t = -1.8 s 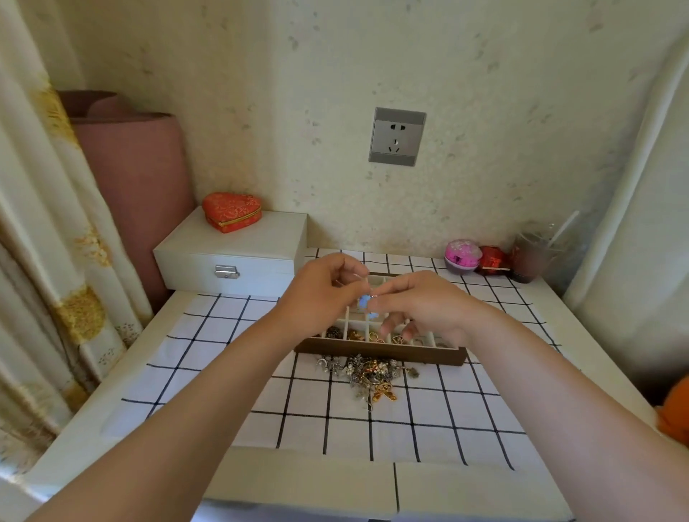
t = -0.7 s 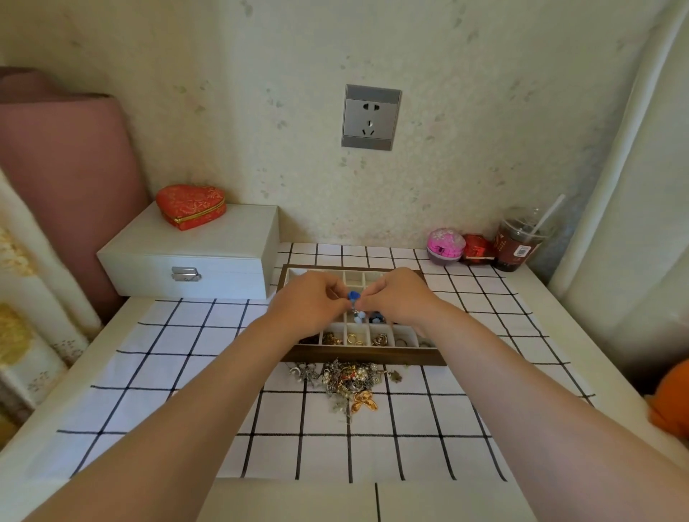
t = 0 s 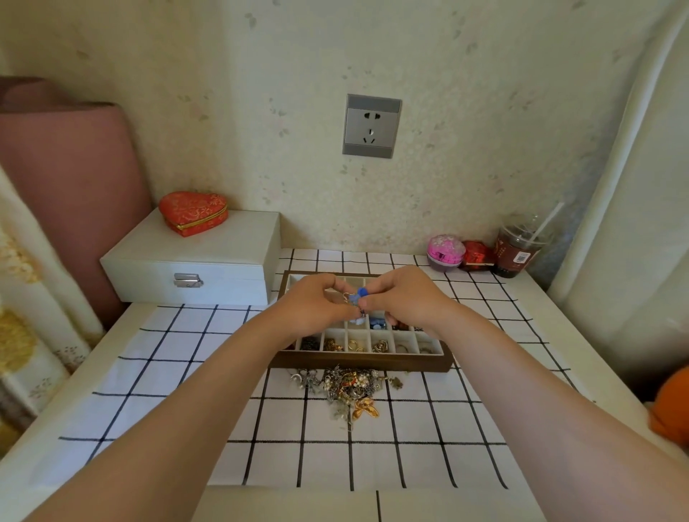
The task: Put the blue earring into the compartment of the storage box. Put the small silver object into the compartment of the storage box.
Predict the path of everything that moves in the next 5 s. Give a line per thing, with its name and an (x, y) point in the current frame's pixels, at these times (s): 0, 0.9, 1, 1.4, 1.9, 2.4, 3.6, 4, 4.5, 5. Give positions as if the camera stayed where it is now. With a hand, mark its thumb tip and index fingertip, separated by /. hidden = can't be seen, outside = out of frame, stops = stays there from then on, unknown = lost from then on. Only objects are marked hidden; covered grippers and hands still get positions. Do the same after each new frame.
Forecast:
blue earring: (358, 295) (354, 316) stops
small pale gold earring: hidden hidden hidden hidden hidden hidden (355, 315) (331, 279) (328, 295) (327, 313)
left hand: (362, 309)/(356, 298) (352, 315)/(358, 302) (350, 314)/(357, 297) (346, 311)/(358, 304) (353, 318)/(360, 309) (345, 331)/(352, 321) (353, 314)/(351, 308) (331, 286)/(327, 280) (326, 300)/(325, 289) (324, 318)/(324, 297)
right hand: (359, 303)/(358, 297) (358, 307)/(356, 304) (365, 312)/(353, 316) (375, 318)/(345, 319) (380, 306)/(357, 313) (373, 322)/(347, 320) (347, 325)/(355, 316) (331, 281)/(329, 275) (330, 289)/(328, 295) (328, 315)/(326, 320)

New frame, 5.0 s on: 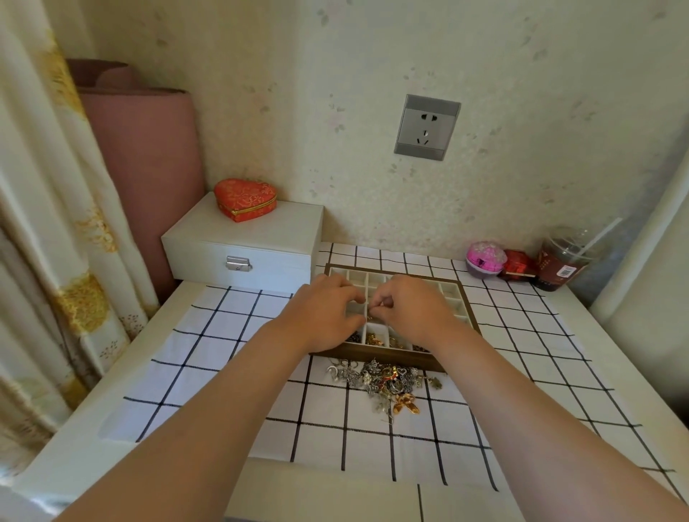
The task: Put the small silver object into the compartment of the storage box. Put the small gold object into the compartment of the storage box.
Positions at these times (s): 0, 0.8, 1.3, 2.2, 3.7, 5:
small pale gold earring: hidden hidden hidden (353, 383) (380, 281) (371, 297)
left hand: (366, 313)/(366, 292) (361, 370)/(365, 365) (359, 377)/(361, 366) (347, 383)/(354, 378) (382, 288)/(382, 274) (359, 307)/(371, 292)
right hand: (369, 310)/(367, 315) (370, 380)/(359, 371) (358, 377)/(355, 373) (367, 372)/(352, 383) (383, 273)/(382, 274) (385, 304)/(367, 303)

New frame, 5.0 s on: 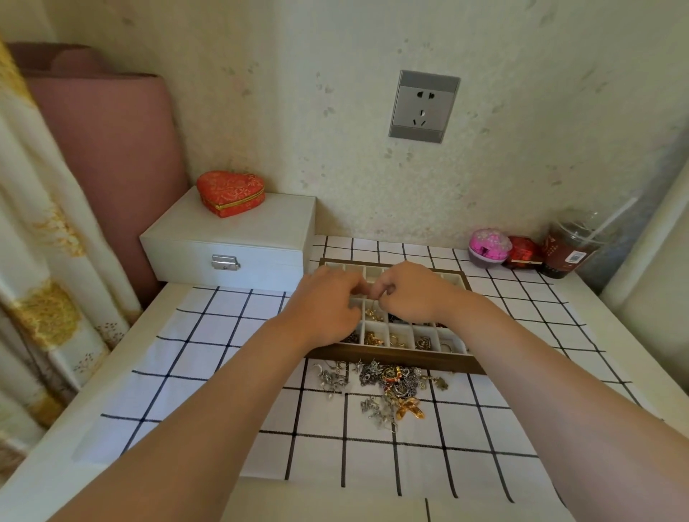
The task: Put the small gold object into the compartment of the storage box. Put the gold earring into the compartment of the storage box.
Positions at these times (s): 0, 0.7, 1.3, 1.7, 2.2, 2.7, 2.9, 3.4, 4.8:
small pale gold earring: (369, 293) (373, 314) stops
shiny gold earring: hidden hidden hidden (390, 374) (396, 339) (381, 321) (373, 311) (347, 265) (351, 313)
left hand: (356, 305)/(370, 287) (368, 318)/(370, 294) (383, 384)/(397, 366) (385, 380)/(399, 362) (393, 333)/(394, 327) (380, 311)/(379, 309) (368, 300)/(369, 291) (341, 266)/(346, 272) (359, 328)/(360, 309)
right hand: (385, 299)/(365, 300) (384, 312)/(366, 310) (402, 372)/(384, 370) (396, 375)/(389, 371) (401, 341)/(391, 338) (384, 331)/(377, 307) (378, 307)/(374, 294) (354, 268)/(349, 258) (375, 312)/(362, 313)

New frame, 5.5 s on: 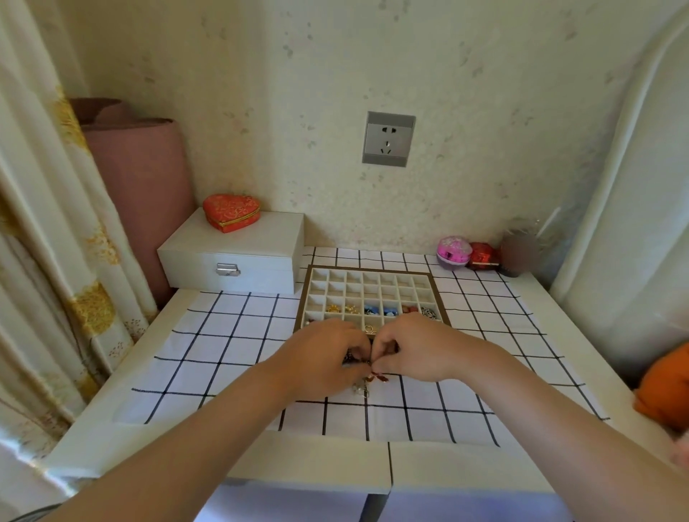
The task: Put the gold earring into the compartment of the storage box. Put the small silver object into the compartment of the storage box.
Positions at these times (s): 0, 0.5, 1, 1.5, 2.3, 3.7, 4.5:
gold bow earring: (376, 376) (349, 300) (328, 284) (314, 296) (310, 303) stops
left hand: (372, 367)/(375, 356) (343, 301)/(351, 293) (321, 285)/(322, 280) (302, 302)/(307, 291) (305, 304)/(313, 289) (308, 302)/(313, 293) (312, 308)/(313, 290)
right hand: (371, 365)/(369, 367) (349, 317)/(346, 312) (325, 291)/(325, 279) (318, 286)/(316, 294) (320, 297)/(319, 308) (315, 292)/(318, 292) (324, 295)/(311, 298)

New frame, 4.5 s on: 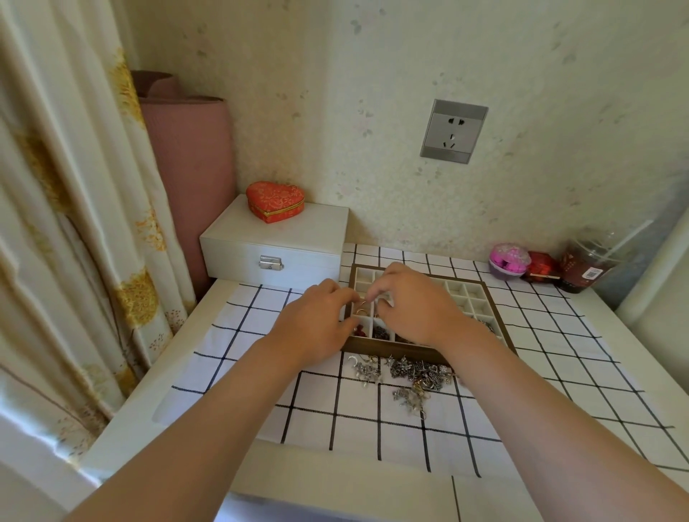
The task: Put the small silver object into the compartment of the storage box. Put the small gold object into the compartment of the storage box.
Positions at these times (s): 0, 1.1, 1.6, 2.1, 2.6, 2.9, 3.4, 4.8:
small silver earring: hidden (370, 360) (368, 304) (377, 275) (366, 277) (355, 292) (362, 297) (362, 297)
left hand: (363, 313)/(363, 292) (355, 361)/(359, 361) (364, 304)/(365, 302) (371, 281)/(374, 278) (363, 304)/(353, 281) (362, 319)/(356, 287) (362, 319)/(356, 296) (393, 401)/(390, 385)
right hand: (376, 299)/(362, 302) (380, 353)/(367, 353) (370, 310)/(365, 302) (376, 289)/(374, 276) (367, 279)/(364, 269) (356, 292)/(350, 290) (372, 301)/(355, 298) (387, 389)/(382, 391)

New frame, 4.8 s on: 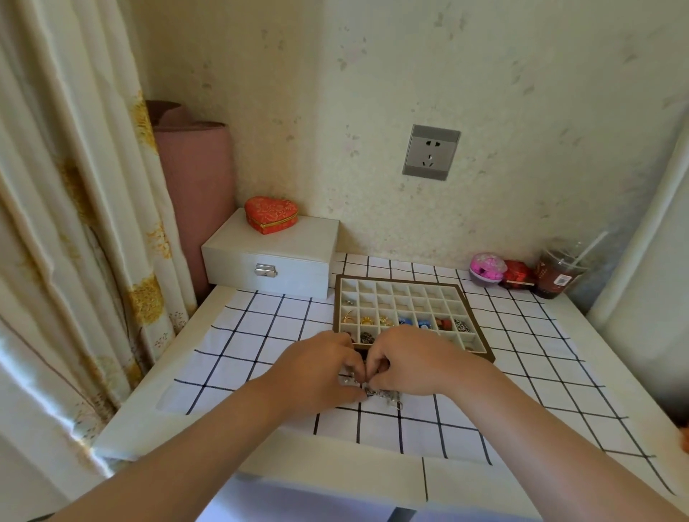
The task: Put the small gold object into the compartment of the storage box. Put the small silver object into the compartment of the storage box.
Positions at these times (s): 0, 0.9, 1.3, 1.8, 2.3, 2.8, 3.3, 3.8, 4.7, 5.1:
small silver earring: (367, 389) (367, 389) (369, 392) (368, 393) (362, 329) (364, 287) (349, 277) (347, 295) (347, 301) (347, 301)
left hand: (371, 392)/(370, 379) (370, 350)/(366, 344) (373, 396)/(373, 387) (370, 395)/(374, 387) (366, 334)/(362, 327) (364, 290)/(367, 289) (344, 277)/(346, 272) (338, 298)/(341, 291) (353, 305)/(352, 293) (350, 305)/(346, 292)
right hand: (367, 382)/(363, 384) (371, 342)/(366, 343) (378, 363)/(376, 366) (381, 363)/(375, 363) (371, 342)/(358, 331) (363, 294)/(362, 283) (350, 279)/(349, 277) (349, 288)/(349, 299) (361, 289)/(348, 295) (363, 294)/(346, 300)

